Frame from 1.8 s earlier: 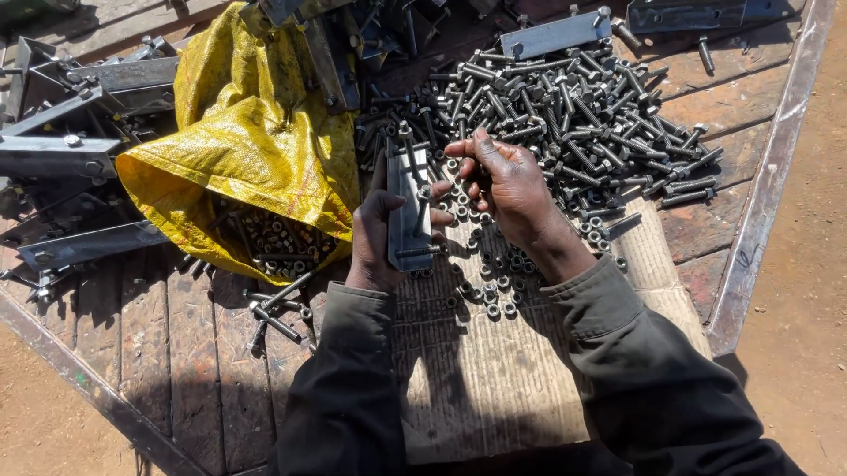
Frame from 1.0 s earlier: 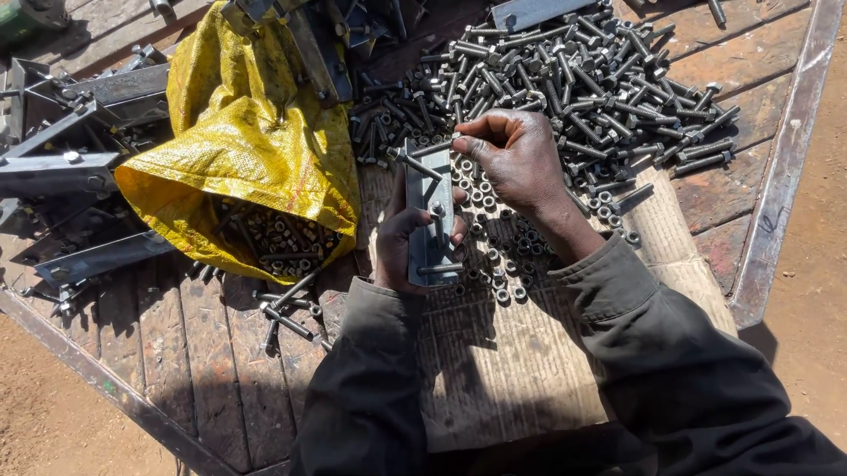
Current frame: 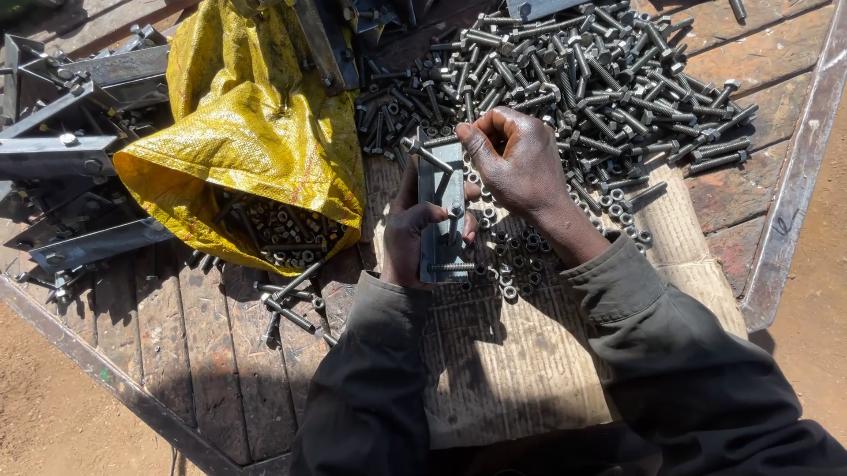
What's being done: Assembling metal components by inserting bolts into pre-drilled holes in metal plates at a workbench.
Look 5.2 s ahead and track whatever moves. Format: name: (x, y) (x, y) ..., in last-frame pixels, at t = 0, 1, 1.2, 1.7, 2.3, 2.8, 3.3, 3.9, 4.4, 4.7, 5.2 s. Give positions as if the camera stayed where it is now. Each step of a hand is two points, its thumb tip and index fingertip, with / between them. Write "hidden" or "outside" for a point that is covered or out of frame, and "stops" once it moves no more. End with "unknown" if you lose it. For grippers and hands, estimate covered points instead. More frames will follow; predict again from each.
steel angle bracket with bolts: (442, 212) (429, 210) (431, 209) (432, 210) (431, 208) (380, 201) stops
small steel hex nut: (461, 135) (448, 134) (451, 133) (451, 136) (450, 137) (367, 135) (368, 143) (363, 143) hidden hidden hidden
left hand: (451, 210)/(432, 141) (426, 209)/(434, 154) (430, 211)/(436, 155) (430, 211)/(441, 156) (431, 208)/(432, 150) (381, 193)/(346, 155) (376, 190)/(346, 159) (378, 194)/(359, 164) (383, 199)/(358, 168) (377, 190)/(363, 163) (377, 194)/(357, 161)
right hand: (464, 125)/(468, 143) (464, 107)/(460, 146) (464, 111)/(462, 152) (469, 107)/(460, 130) (459, 116)/(453, 138) (474, 130)/(455, 129) (410, 206)/(399, 196) (407, 213)/(411, 215) (413, 234)/(406, 220) (411, 236)/(405, 219) (405, 231)/(407, 224)

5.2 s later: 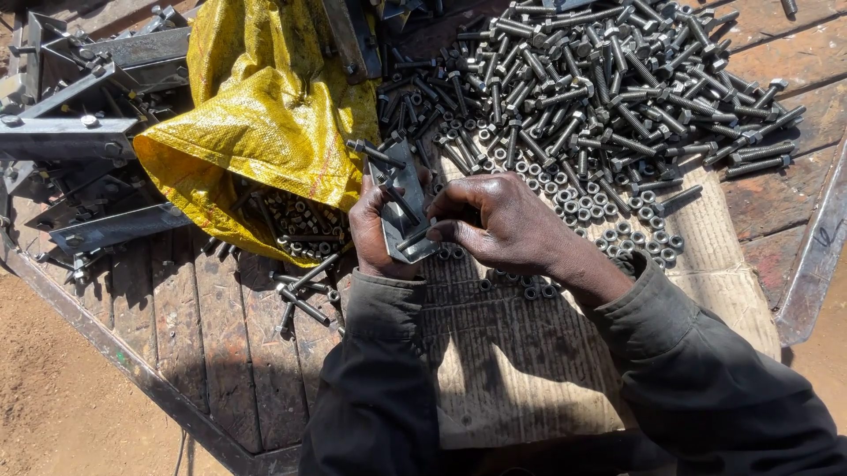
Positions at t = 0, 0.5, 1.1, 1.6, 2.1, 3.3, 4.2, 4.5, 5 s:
steel angle bracket with bolts: (401, 201) (401, 200) (400, 200) (402, 201) (401, 202) (406, 204) (365, 271) (97, 256) (32, 222)
left hand: (399, 186)/(379, 152) (395, 188)/(366, 155) (392, 185)/(360, 152) (391, 185)/(358, 157) (399, 188)/(370, 155) (402, 191)/(373, 149) (370, 259)/(321, 204) (98, 218)/(62, 231) (316, 174)/(320, 156)
right hand: (430, 227)/(433, 220) (436, 189)/(460, 229) (444, 195)/(435, 176) (427, 235)/(410, 177) (434, 202)/(431, 175) (421, 222)/(420, 193) (445, 198)/(453, 210) (440, 218)/(445, 220) (460, 190)/(466, 191)

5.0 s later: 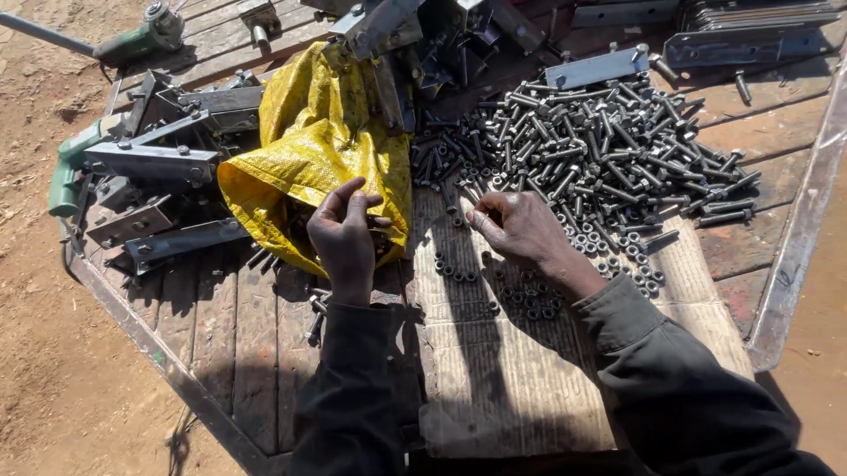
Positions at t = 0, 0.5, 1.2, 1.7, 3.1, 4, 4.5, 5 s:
rust-streaked steel angle bracket with bolts: (597, 69) (597, 69) (597, 69) (587, 69) (413, 217) (403, 219) stops
left hand: (361, 194)/(365, 181) (419, 186)/(428, 185) (435, 189)/(444, 190) (423, 186)/(438, 208) (364, 183)/(389, 184) (365, 179)/(377, 186) stops
right hand: (474, 216)/(479, 218) (533, 163)/(588, 113) (602, 99)/(603, 99) (598, 68)/(574, 61) (488, 210)/(473, 210) (501, 238)/(492, 236) (487, 246)/(465, 239) (489, 210)/(481, 199)

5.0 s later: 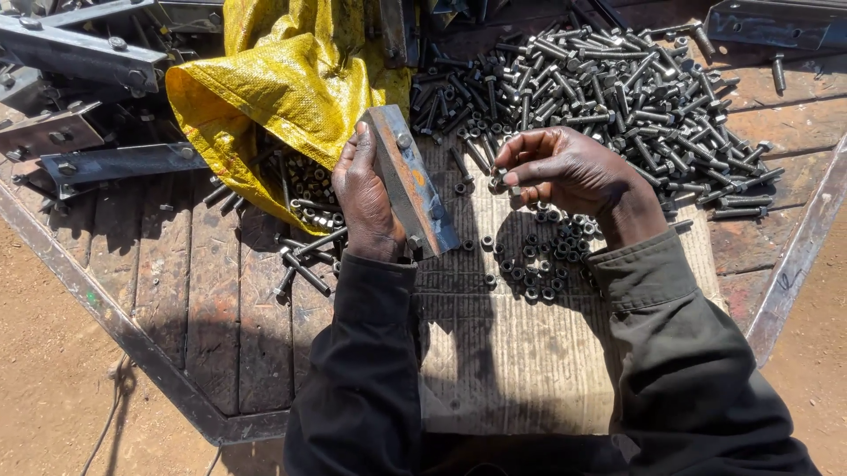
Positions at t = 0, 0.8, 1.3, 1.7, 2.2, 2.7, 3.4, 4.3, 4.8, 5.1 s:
rust-streaked steel angle bracket with bolts: (412, 182) (423, 186) (454, 207) (456, 206) (442, 204) stops
small steel hex nut: (498, 182) (467, 186) (487, 138) (483, 136) (482, 129) (478, 126) (466, 131) (471, 136) (461, 140) (461, 140)
left hand: (369, 119)/(378, 126) (367, 117)/(405, 124) (432, 129)/(465, 139) (442, 132)/(478, 138) (425, 128)/(451, 132) (427, 124)/(445, 133) (436, 119)/(447, 125) (435, 132)/(444, 130) (425, 127)/(441, 134) (426, 123)/(438, 130)
right hand: (508, 177)/(500, 162) (476, 194)/(480, 201) (485, 152)/(490, 131) (481, 126)/(482, 155) (495, 117)/(483, 121) (488, 125)/(473, 128) (477, 127)/(463, 127) (483, 119)/(473, 135) (477, 138)/(476, 125) (467, 138)/(456, 140)

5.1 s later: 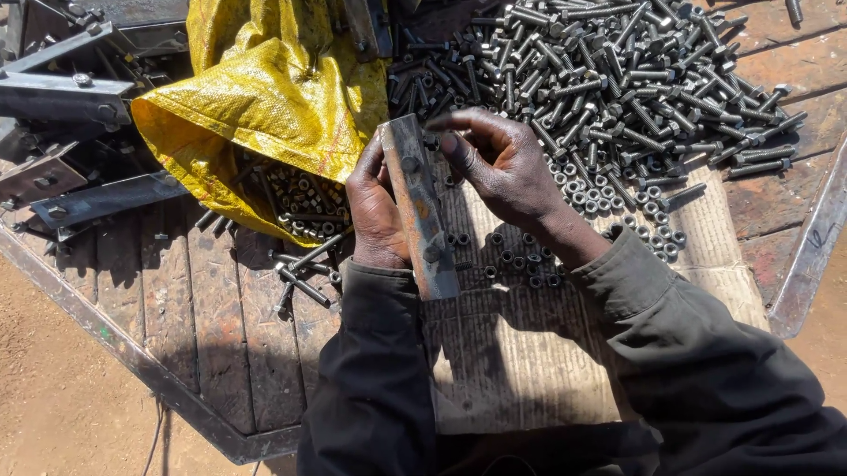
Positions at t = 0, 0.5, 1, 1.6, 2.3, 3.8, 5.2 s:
rust-streaked steel angle bracket with bolts: (420, 208) (421, 206) (413, 202) (408, 204) (408, 205) (403, 209) (397, 211)
small steel hex nut: (430, 138) (432, 137) (416, 132) (414, 129) (405, 125) (404, 127) (384, 127)
small steel hex nut: hidden hidden (510, 137) (450, 155) (447, 157) (442, 162) (426, 158)
left hand: (394, 122)/(409, 127) (398, 124)/(411, 129) (367, 96)/(411, 98) (400, 138)/(414, 145) (389, 132)/(397, 141) (391, 145)/(393, 144) (366, 146)/(376, 147)
right hand: (435, 134)/(425, 137) (444, 134)/(448, 169) (503, 111)/(496, 106) (449, 130)/(448, 165) (433, 140)/(434, 170) (441, 143)/(455, 184) (440, 139)/(443, 185)

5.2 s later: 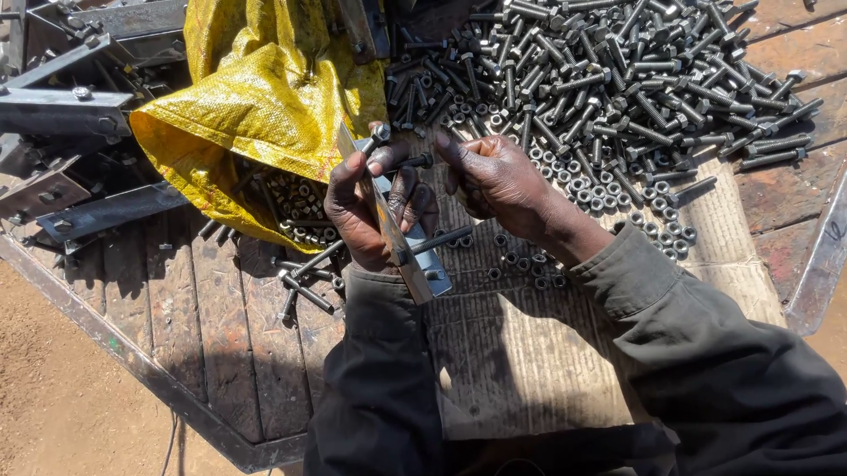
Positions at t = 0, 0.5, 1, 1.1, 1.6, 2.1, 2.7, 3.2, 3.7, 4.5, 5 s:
rust-streaked steel angle bracket with bolts: (396, 216) (399, 216) (397, 213) (399, 212) (401, 214) (399, 214) (453, 150) (399, 151) (349, 159) (345, 160) (355, 162)
small steel hex nut: (380, 131) (389, 134) (389, 134) (391, 134) (393, 134) (390, 138) hidden hidden hidden hidden (354, 132)
small steel hex nut: hidden hidden hidden hidden hidden hidden hidden hidden (437, 172) (422, 187) (418, 191)
left hand: (362, 151)/(372, 151) (367, 155)/(382, 143) (374, 148)/(385, 139) (376, 149)/(384, 139) (379, 152)/(388, 148) (375, 145)/(378, 149) (422, 144)/(410, 139) (374, 125)/(404, 125) (315, 137)/(350, 135) (310, 137)/(351, 142) (304, 134)/(352, 142)
right hand: (438, 140)/(443, 187) (439, 140)/(450, 188) (434, 147)/(448, 179) (436, 136)/(447, 169) (449, 123)/(451, 168) (440, 130)/(450, 176) (452, 126)/(446, 141) (486, 123)/(471, 111) (440, 166)/(424, 154) (420, 202)/(417, 182) (429, 180)/(440, 191)

